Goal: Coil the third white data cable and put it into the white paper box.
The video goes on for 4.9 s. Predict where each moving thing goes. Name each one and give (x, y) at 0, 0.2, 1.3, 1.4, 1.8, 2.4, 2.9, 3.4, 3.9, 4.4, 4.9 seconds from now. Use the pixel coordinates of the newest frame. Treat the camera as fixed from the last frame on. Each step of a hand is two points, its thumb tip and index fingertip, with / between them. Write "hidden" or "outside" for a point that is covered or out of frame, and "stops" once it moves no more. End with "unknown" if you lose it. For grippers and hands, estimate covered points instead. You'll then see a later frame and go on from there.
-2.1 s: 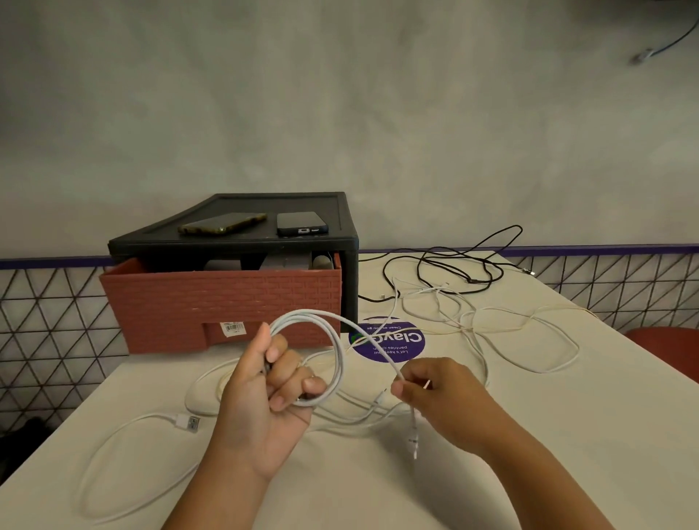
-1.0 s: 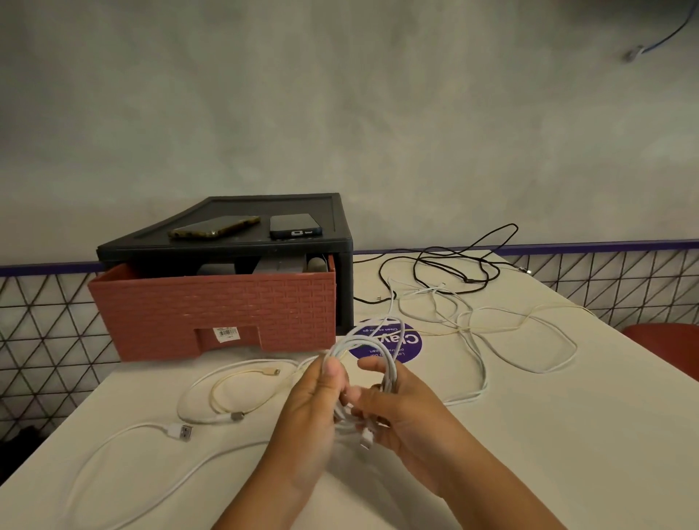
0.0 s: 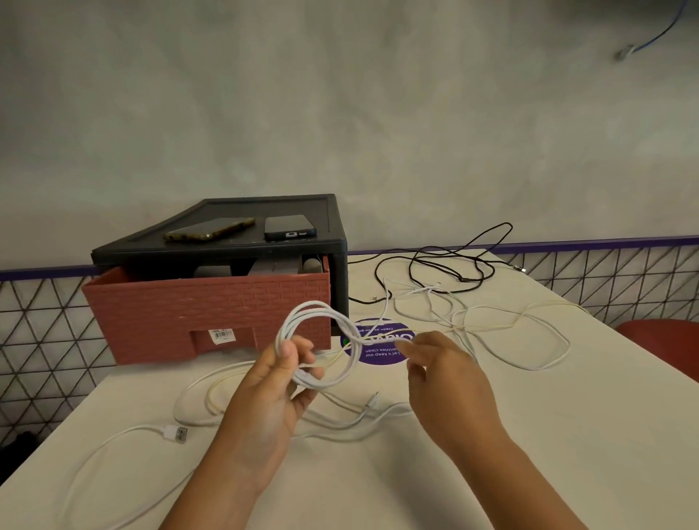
coiled white data cable: (319, 344) (321, 345) (338, 398) (334, 395) (312, 385) (362, 384) (478, 457) (476, 466) (474, 476) stops
left hand: (297, 331)/(314, 351) (288, 342)/(307, 347) (314, 344)/(316, 388) (308, 343)/(306, 387) (283, 339)/(279, 388) (322, 361)/(349, 377) (454, 479)/(451, 431) (467, 503)/(453, 430) (419, 506)/(411, 441) (218, 307)/(227, 313) (191, 294)/(217, 317)
right hand: (410, 348)/(391, 324) (422, 340)/(412, 313) (345, 402)/(358, 386) (344, 393)/(366, 383) (329, 421)/(359, 437) (376, 388)/(382, 363) (491, 439)/(482, 437) (469, 461)/(460, 389) (461, 425)/(468, 384) (331, 291)/(341, 262) (320, 242)/(324, 229)

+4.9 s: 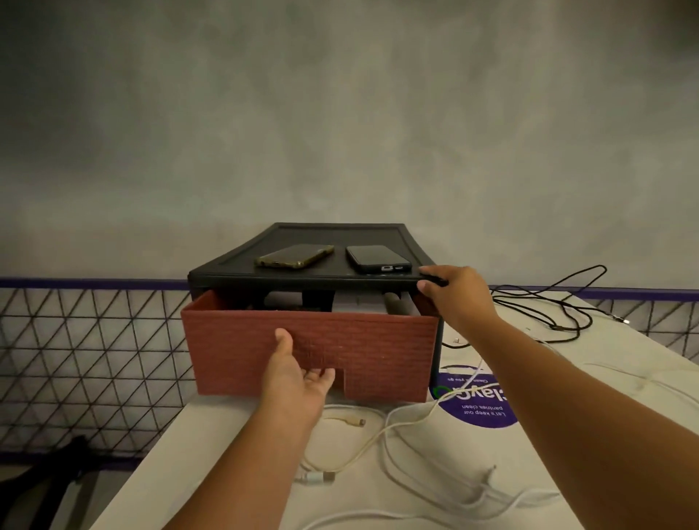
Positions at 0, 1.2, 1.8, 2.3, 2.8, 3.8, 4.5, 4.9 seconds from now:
red plastic drawer: (311, 348) (272, 516) outside outside outside (293, 403) (295, 359) (308, 379)
white paper box: (360, 302) (360, 302) (360, 302) (355, 388) (378, 375) (291, 291) (322, 361) (391, 436)
left hand: (284, 325)/(301, 350) outside (369, 376)/(332, 366) (378, 443)/(322, 412) (412, 419)/(357, 362) (260, 320)/(254, 291) (340, 435)/(317, 363) outside/(407, 459)
right hand: (418, 277)/(419, 263) (429, 303)/(433, 278) (475, 460)/(469, 387) outside outside (415, 364)/(433, 370) (442, 351)/(453, 320) outside/(501, 437)

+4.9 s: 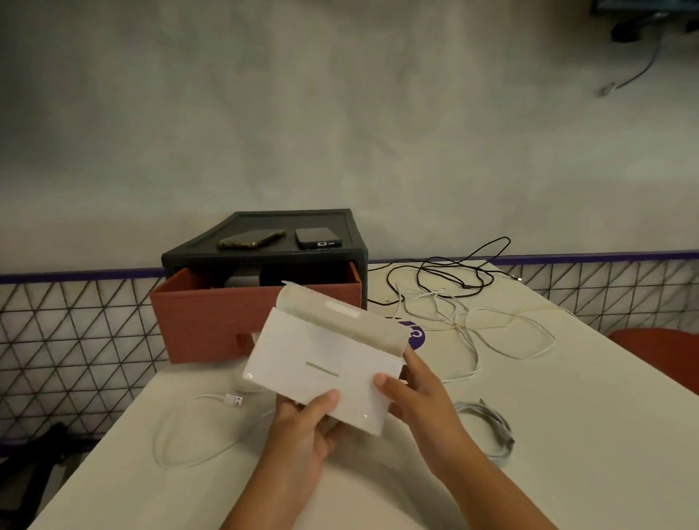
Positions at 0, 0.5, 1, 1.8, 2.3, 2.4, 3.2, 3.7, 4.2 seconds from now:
coiled white data cable: (484, 428) (484, 428) (473, 428) (417, 370) (393, 372) (389, 383) hidden hidden hidden
white paper box: (327, 364) (361, 423) (344, 412) (355, 420) (360, 426) (360, 426) (362, 423) (433, 451) (407, 474)
long white USB cable: (224, 450) (224, 450) (224, 450) (224, 450) (224, 450) (224, 450) (224, 450) (224, 450) (307, 406)
left hand: (337, 394)/(322, 360) (338, 445)/(304, 375) (320, 448)/(268, 360) (325, 453)/(281, 367) (326, 455)/(285, 366) (327, 454)/(285, 367) (327, 447)/(287, 365) (330, 435)/(329, 397) (282, 411)/(286, 393)
right hand: (376, 380)/(376, 339) (416, 403)/(413, 366) (499, 410)/(509, 415) (435, 339)/(437, 344) (407, 346)/(406, 346) (398, 364)/(395, 365) (395, 370)/(379, 364) (465, 401)/(469, 416) (434, 418)/(434, 430)

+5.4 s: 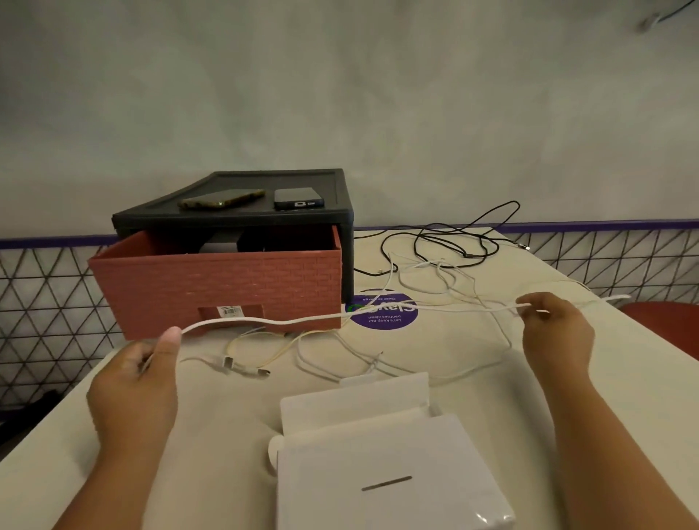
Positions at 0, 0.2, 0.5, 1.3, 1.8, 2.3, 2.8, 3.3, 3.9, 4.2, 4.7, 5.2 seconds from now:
long white USB cable: (366, 311) (360, 313) (355, 307) (412, 295) (390, 308) (397, 401) (487, 423) stops
thin yellowish cable: (293, 344) (293, 344) (293, 344) (293, 344) (293, 344) (293, 344) (293, 344) (300, 345) (305, 353) (307, 364) (311, 337) (326, 309)
white data cable: (507, 352) (507, 352) (507, 352) (507, 352) (507, 352) (507, 352) (475, 345) (496, 326) (522, 267) (524, 256) (485, 342) (489, 367)
left hand: (174, 326)/(177, 363) (135, 328)/(147, 357) (135, 326)/(141, 350) (256, 378)/(272, 383) (242, 368)/(248, 356) (182, 372)/(200, 354) (261, 371)/(270, 371) (259, 391)/(278, 374) (273, 390)/(287, 364) (277, 396)/(274, 403) (276, 371)/(281, 375) (265, 350)/(278, 345)
right hand: (532, 309)/(518, 299) (532, 306)/(522, 300) (533, 302)/(521, 294) (549, 297)/(539, 300) (499, 332)/(478, 322) (504, 348)/(479, 340) (484, 344)/(476, 345) (509, 309)/(501, 326) (610, 284)/(586, 294) (633, 266)/(602, 280) (490, 324)/(483, 330) (491, 324)/(481, 296)

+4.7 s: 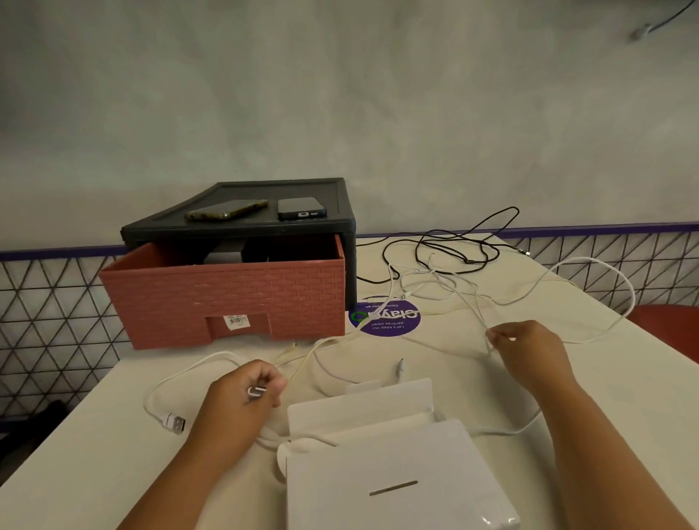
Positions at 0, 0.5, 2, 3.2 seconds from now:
long white USB cable: (491, 433) (491, 433) (520, 429) (382, 299)
thin yellowish cable: (317, 345) (331, 317) (314, 361) (314, 361)
white data cable: (487, 348) (491, 373) stops
left hand: (283, 379)/(288, 383) (272, 358)/(285, 353) (292, 426)/(302, 389) (269, 360)/(283, 363)
right hand: (492, 330)/(485, 336) (493, 330)/(482, 302) (545, 343)/(528, 324) (423, 332)/(419, 310)

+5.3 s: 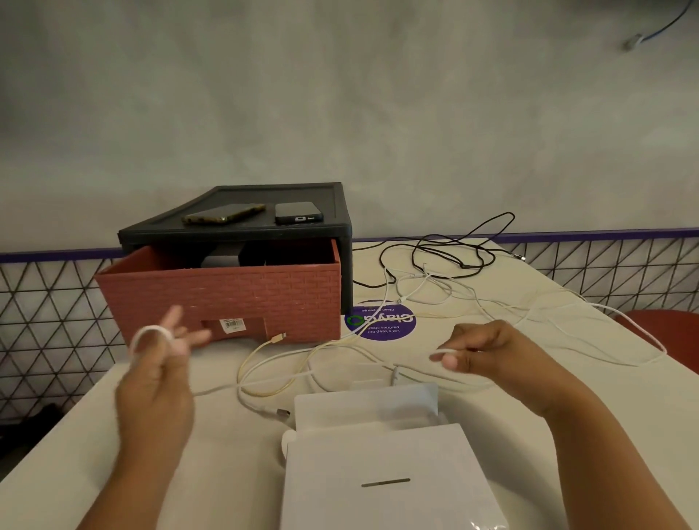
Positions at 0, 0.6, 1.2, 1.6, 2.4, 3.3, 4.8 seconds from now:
long white USB cable: (339, 368) (386, 337) (402, 347) (559, 420) (559, 498) (550, 478) (509, 409)
left hand: (183, 327)/(198, 303) (280, 377)/(240, 406) (132, 365)/(138, 346) (141, 344)/(154, 381) (160, 348)/(161, 384) (174, 347)/(175, 374) (212, 353)/(190, 391)
right hand: (436, 366)/(429, 359) (490, 301)/(487, 300) (618, 325)/(650, 335) (633, 285)/(637, 264) (499, 297)/(501, 340) (516, 319)/(524, 320) (645, 92)/(641, 92)

